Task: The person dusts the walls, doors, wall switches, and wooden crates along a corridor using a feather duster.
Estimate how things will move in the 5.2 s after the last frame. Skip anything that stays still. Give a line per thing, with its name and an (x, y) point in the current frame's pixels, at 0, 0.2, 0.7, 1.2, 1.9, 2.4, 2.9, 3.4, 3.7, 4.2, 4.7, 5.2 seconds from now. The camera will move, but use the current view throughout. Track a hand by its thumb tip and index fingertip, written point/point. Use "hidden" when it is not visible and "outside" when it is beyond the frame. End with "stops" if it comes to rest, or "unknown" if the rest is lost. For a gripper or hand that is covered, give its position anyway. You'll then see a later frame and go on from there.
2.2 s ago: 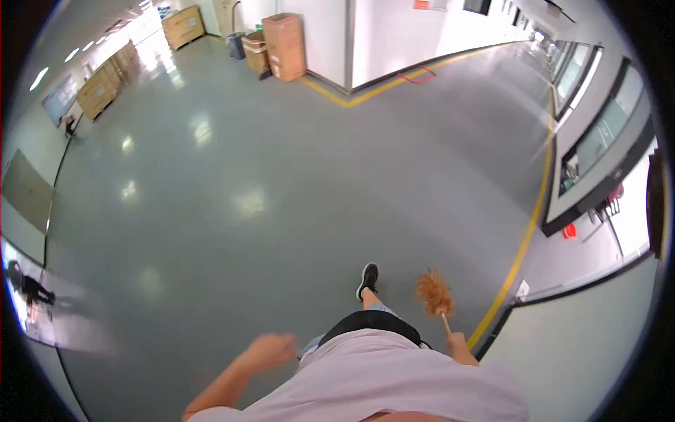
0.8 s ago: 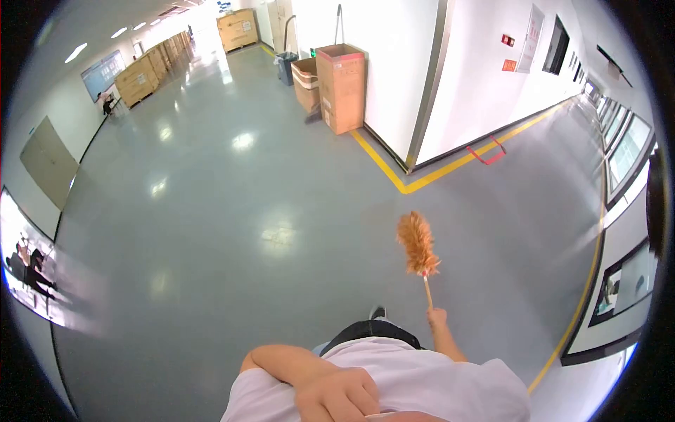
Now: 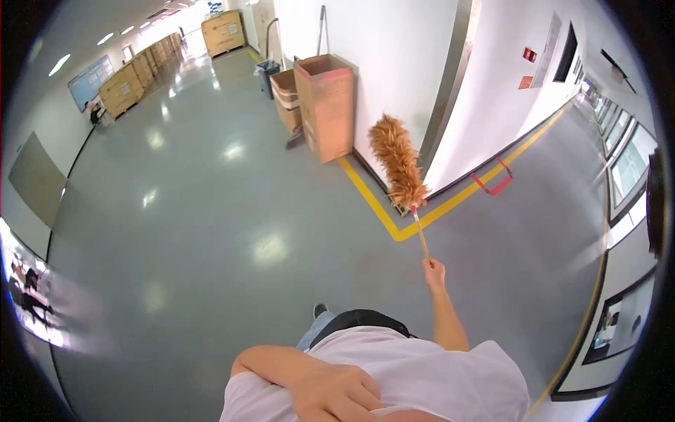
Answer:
brown feather duster: (402, 174) (407, 140) (461, 10) (468, 25) (436, 74) outside (419, 110) (428, 38) outside (421, 22) (388, 91) outside
left hand: outside (324, 347)/(327, 343) (277, 129)/(282, 141) (275, 101)/(277, 112) (307, 87)/(315, 96) (326, 82)/(332, 95) (339, 76)/(342, 90) (327, 73)/(336, 86) (316, 87)/(332, 92) (296, 90)/(308, 100) (265, 93)/(276, 105) (270, 84)/(284, 89)
right hand: (426, 262)/(426, 265) (434, 236)/(434, 240) (486, 106)/(485, 109) (495, 98)/(499, 104) (499, 118)/(504, 123) (508, 57)/(511, 63) (475, 145)/(480, 147) (486, 85)/(491, 91) (513, 32)/(515, 39) (467, 78)/(473, 83) (438, 103)/(445, 106) (487, 9)/(489, 15)

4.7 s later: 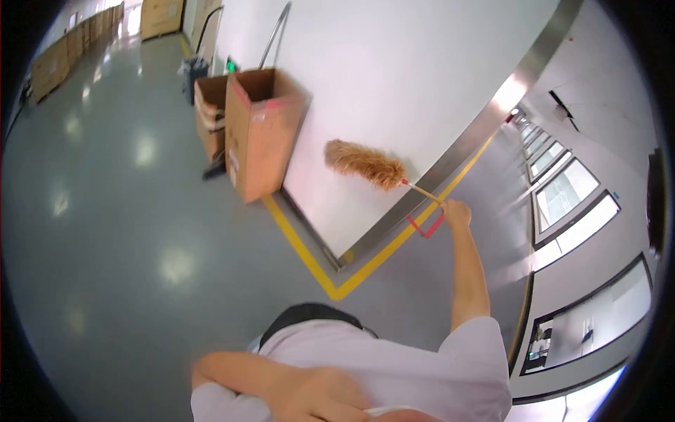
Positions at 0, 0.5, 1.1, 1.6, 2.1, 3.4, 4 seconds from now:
brown feather duster: (374, 168) (571, 30) (399, 32) (336, 129) (328, 129) (476, 37) (328, 71)
left hand: outside (290, 393)/(316, 376) (280, 170)/(300, 183) (269, 126)/(275, 146) (247, 101)/(259, 124) (198, 84)/(212, 100) (242, 81)/(261, 75)
right hand: (443, 206)/(448, 209) (552, 119)/(546, 122) (438, 113)/(441, 119) (385, 187)/(391, 191) (366, 199)/(368, 206) (407, 122)/(402, 124) (361, 139)/(364, 146)

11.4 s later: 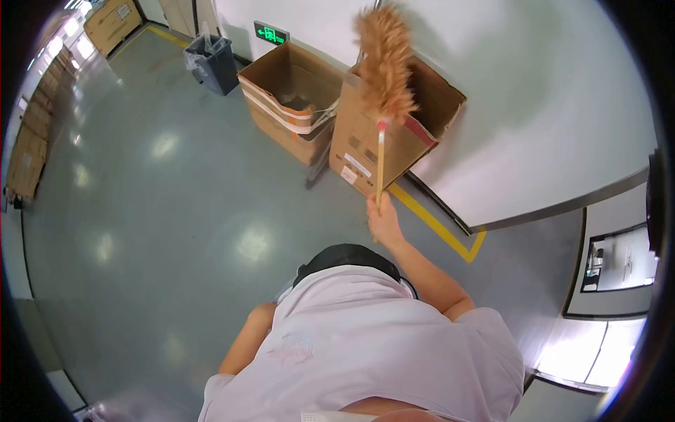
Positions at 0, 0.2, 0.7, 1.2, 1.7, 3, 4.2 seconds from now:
brown feather duster: (385, 82) (353, 96) (370, 181) (374, 115) (365, 189) hidden hidden
right hand: (370, 201)/(373, 200) (374, 221)/(377, 217) (428, 240)/(432, 237) (430, 220)/(434, 221) (417, 243)/(423, 246) (548, 58)/(543, 59) outside

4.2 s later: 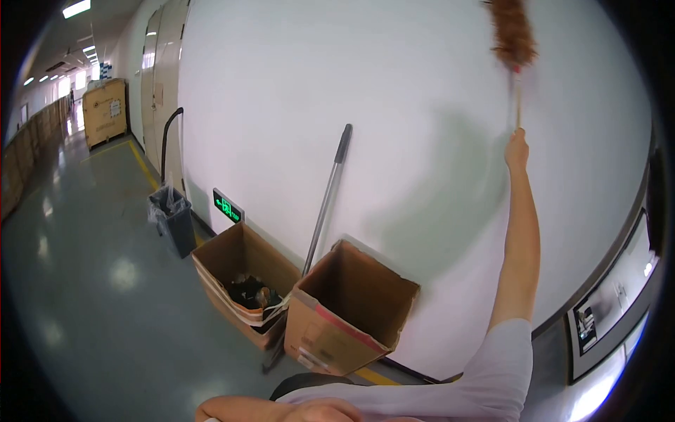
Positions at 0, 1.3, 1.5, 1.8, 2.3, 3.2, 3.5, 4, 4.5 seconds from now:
brown feather duster: (514, 35) (385, 246) (372, 182) (346, 150) (289, 226) (253, 193) (254, 121) (295, 47) (225, 176)
left hand: outside outside outside outside outside (65, 367)/(75, 376) (67, 313)/(76, 320) (94, 201)/(97, 207) (106, 172)/(108, 178)
right hand: (514, 133)/(515, 134) (492, 265)/(494, 266) (482, 233)/(483, 232) (435, 221)/(440, 222) (387, 250)/(394, 248) (327, 215)/(327, 210) (325, 169)/(326, 161) (298, 130)/(303, 121) (273, 186)/(274, 184)

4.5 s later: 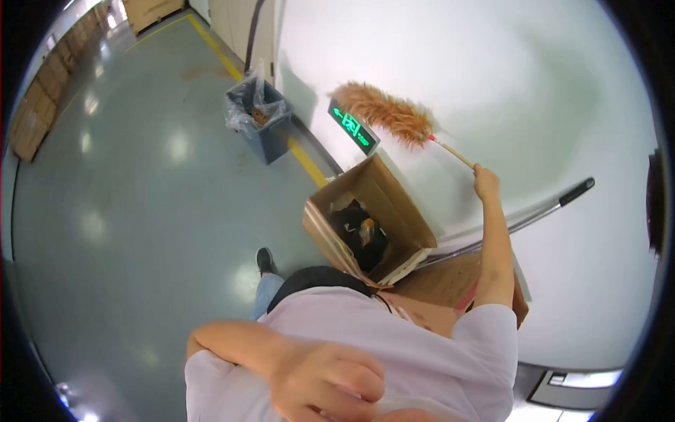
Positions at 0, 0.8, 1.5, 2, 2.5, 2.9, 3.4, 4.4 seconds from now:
brown feather duster: (395, 117) hidden outside hidden hidden (356, 20) outside (417, 98)
left hand: outside (198, 383)/(228, 387) (167, 379)/(224, 376) (133, 336)/(192, 344) (147, 336)/(190, 336) (167, 348)/(189, 334) (238, 367)/(252, 355) (331, 379)/(335, 361)
right hand: (476, 174)/(476, 169) (615, 139)/(619, 137) (494, 53)/(495, 50) unknown

